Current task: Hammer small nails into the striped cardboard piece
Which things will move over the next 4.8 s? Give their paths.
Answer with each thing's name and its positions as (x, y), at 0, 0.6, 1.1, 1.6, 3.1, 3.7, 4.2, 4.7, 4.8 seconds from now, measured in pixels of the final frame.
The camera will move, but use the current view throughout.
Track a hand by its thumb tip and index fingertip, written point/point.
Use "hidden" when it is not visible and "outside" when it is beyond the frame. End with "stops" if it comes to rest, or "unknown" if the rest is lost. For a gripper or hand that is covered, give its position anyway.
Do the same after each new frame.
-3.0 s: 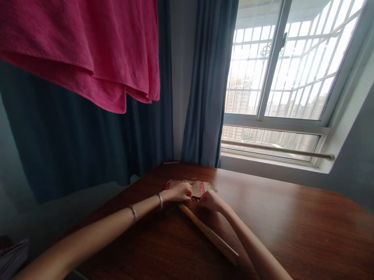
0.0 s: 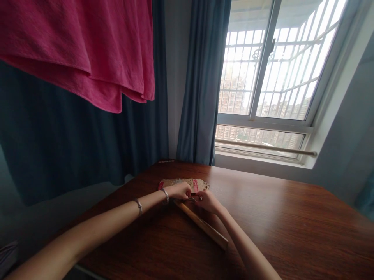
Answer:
striped cardboard piece: (191, 185) (190, 186) (191, 185) (193, 186) (232, 191) (244, 200) (243, 204) stops
left hand: (186, 198)/(188, 200) (182, 184)/(186, 184) (182, 183)/(188, 178) (188, 185)/(192, 182) (236, 190)/(241, 186) (250, 197)/(252, 196) (247, 201)/(245, 198) (242, 201)/(241, 201) (242, 201)/(239, 201)
right hand: (198, 203)/(195, 200) (212, 197)/(207, 195) (223, 199)/(218, 196) (221, 204)/(215, 198) (257, 192)/(256, 184) (271, 200)/(268, 193) (263, 204)/(265, 194) (262, 206)/(264, 197) (262, 205)/(265, 197)

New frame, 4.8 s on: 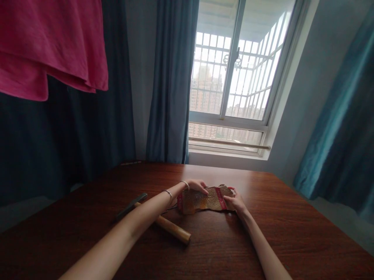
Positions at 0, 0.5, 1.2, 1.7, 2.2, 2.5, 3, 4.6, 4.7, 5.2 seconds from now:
wooden-handled hammer: (161, 222) (161, 222) (161, 222) (161, 222) (161, 222) (161, 222) (156, 219) (228, 193) (230, 194) (237, 197)
left hand: (207, 195)/(206, 196) (204, 193)/(202, 192) (200, 190)/(199, 185) (164, 190)/(163, 193) (176, 205)/(176, 204) (171, 204)/(172, 203) (169, 187)/(170, 186) (199, 182)/(200, 181) (200, 184)/(202, 183) (200, 185)/(200, 185)
right hand: (224, 196)/(228, 189) (224, 195)/(226, 190) (220, 197)/(219, 193) (218, 197)/(216, 189) (194, 216)/(186, 214) (194, 215)/(187, 214) (158, 238)/(163, 224) (227, 190)/(225, 193) (228, 190)/(227, 193) (232, 193)/(234, 195)

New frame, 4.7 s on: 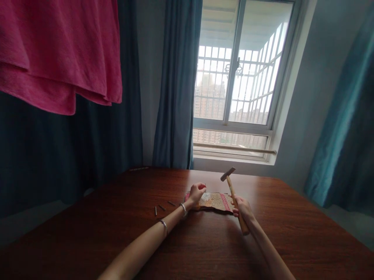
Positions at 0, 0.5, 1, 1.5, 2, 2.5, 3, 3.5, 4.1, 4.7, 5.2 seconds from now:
wooden-handled hammer: (235, 199) (243, 202) (246, 204) (239, 198) (225, 202) stops
right hand: (232, 195)/(232, 198) (237, 198)/(239, 200) (241, 200)/(242, 201) (236, 196)/(236, 198) (224, 199)/(226, 209) (224, 200)/(226, 211) (223, 200)/(224, 211) (222, 201)/(224, 213) (223, 201)/(225, 213) (223, 201)/(225, 213) (224, 201)/(225, 210)

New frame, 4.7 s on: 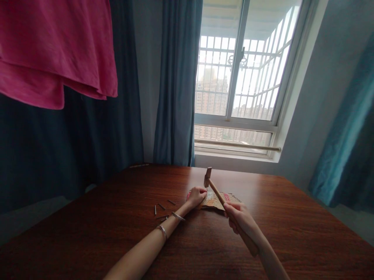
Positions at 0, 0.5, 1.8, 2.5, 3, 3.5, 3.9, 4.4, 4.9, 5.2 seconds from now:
wooden-handled hammer: (226, 205) (227, 204) (247, 208) (251, 208) (255, 214) stops
small metal nail: (171, 202) (171, 202) (171, 202) (171, 202) (171, 202) (173, 202) (193, 197) (213, 203) (216, 200) (213, 192)
left hand: (206, 193)/(208, 193) (207, 193)/(208, 193) (203, 193)/(205, 193) (203, 192)/(205, 191) (177, 196)/(179, 196) (171, 202)/(171, 206) (193, 198)/(194, 200) (213, 203)/(214, 205) (213, 199)/(214, 197) (200, 183)/(202, 180)
right hand: (225, 203)/(227, 215) (226, 202)/(227, 211) (250, 211)/(248, 205) (252, 212)/(251, 207) (251, 201)/(249, 197) (241, 205)/(236, 203) (229, 206)/(225, 204) (216, 207)/(213, 205) (218, 202)/(216, 199) (214, 189)/(213, 188)

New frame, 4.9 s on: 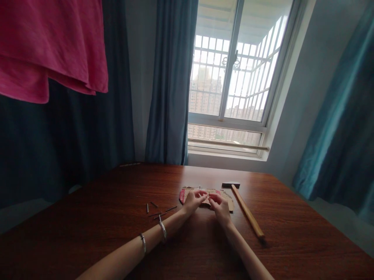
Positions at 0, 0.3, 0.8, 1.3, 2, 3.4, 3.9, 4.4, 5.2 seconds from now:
wooden-handled hammer: (244, 207) (244, 207) (244, 207) (244, 207) (244, 207) (240, 203) (239, 197) (221, 198) (219, 198)
small metal nail: (208, 197) (205, 189) (202, 189) stops
left hand: (206, 195)/(206, 194) (193, 181)/(195, 178) (196, 185)/(198, 185) (197, 186)/(198, 188) (200, 188)/(201, 185) (201, 189)/(201, 189) stops
right hand: (210, 198)/(208, 196) (207, 186)/(206, 185) (205, 187)/(203, 186) (204, 188)/(202, 188) (203, 190)/(200, 189) (241, 206)/(247, 206) (237, 196)/(237, 197) (223, 197)/(220, 190) (221, 198)/(218, 191)

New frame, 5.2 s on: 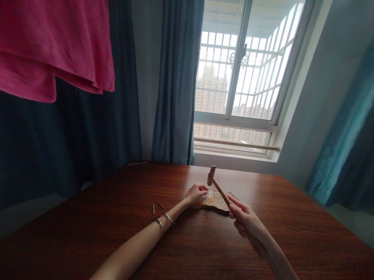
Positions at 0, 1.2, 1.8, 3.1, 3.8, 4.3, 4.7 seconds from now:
wooden-handled hammer: (230, 206) (231, 206) (229, 206) (229, 207) (243, 204) (256, 205) hidden
left hand: (208, 192)/(208, 192) (209, 192)/(208, 192) (209, 190)/(207, 194) (209, 191)/(207, 195) (204, 194)/(208, 187) (204, 207)/(206, 188) (204, 211)/(205, 188)
right hand: (230, 204)/(226, 195) (230, 203)/(227, 194) (229, 204)/(226, 194) (229, 204)/(225, 196) (239, 205)/(240, 194) (255, 210)/(252, 202) unknown

